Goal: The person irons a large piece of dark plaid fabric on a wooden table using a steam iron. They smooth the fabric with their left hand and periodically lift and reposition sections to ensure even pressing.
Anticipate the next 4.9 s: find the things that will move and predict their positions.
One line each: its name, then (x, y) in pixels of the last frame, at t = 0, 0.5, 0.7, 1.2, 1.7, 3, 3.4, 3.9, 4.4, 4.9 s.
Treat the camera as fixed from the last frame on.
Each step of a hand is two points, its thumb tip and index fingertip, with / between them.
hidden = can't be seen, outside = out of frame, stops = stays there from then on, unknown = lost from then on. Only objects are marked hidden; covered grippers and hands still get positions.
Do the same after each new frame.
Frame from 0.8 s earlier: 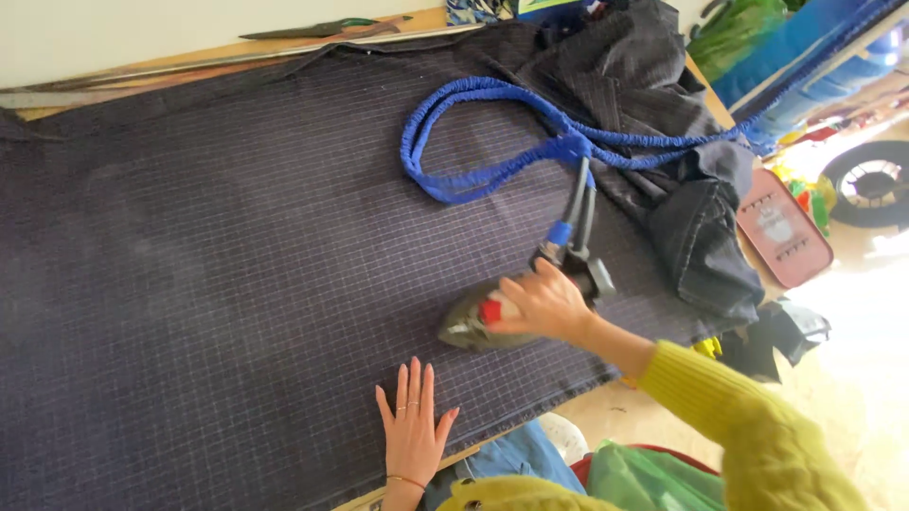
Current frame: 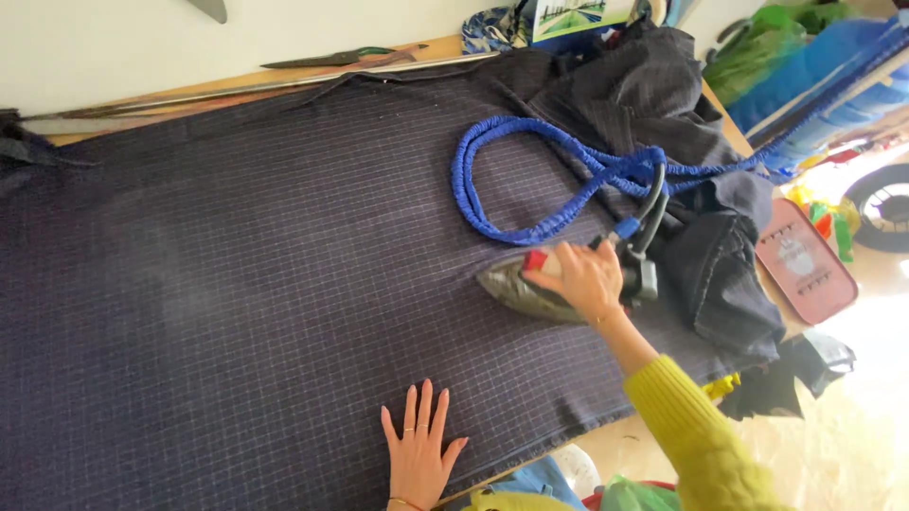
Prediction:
steam iron with blue hose: (557, 284) (552, 217) (559, 240) (617, 376) (622, 384) (416, 178) (405, 153) (410, 155) (531, 282) (523, 273)
left hand: (468, 437)/(446, 390) (476, 435)/(466, 392) (515, 451)/(510, 402) (534, 477)/(524, 465) (523, 448)/(519, 425) (467, 334)/(438, 295) (467, 336)/(439, 297) (431, 321)/(431, 310) (286, 310)/(278, 301) (164, 220)/(160, 213)
right hand: (525, 273)/(567, 265) (520, 199)/(557, 189) (527, 234)/(563, 217) (599, 408)/(628, 369) (600, 415)/(630, 376) (368, 152)/(409, 150) (353, 120)/(395, 122) (363, 134)/(401, 126) (511, 284)/(541, 260) (429, 116)/(421, 93)

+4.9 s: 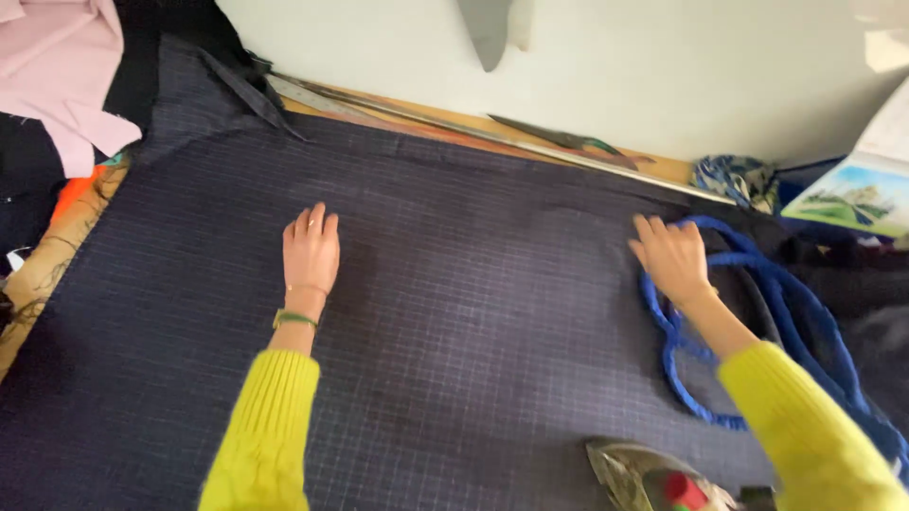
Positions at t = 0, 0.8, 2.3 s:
dark plaid fabric: (440, 326) (445, 304) (394, 393)
left hand: (333, 224)/(334, 216) (316, 135)/(315, 137) (245, 382)/(188, 371)
right hand: (631, 243)/(637, 219) (596, 183)/(594, 183) (635, 302)/(643, 295)

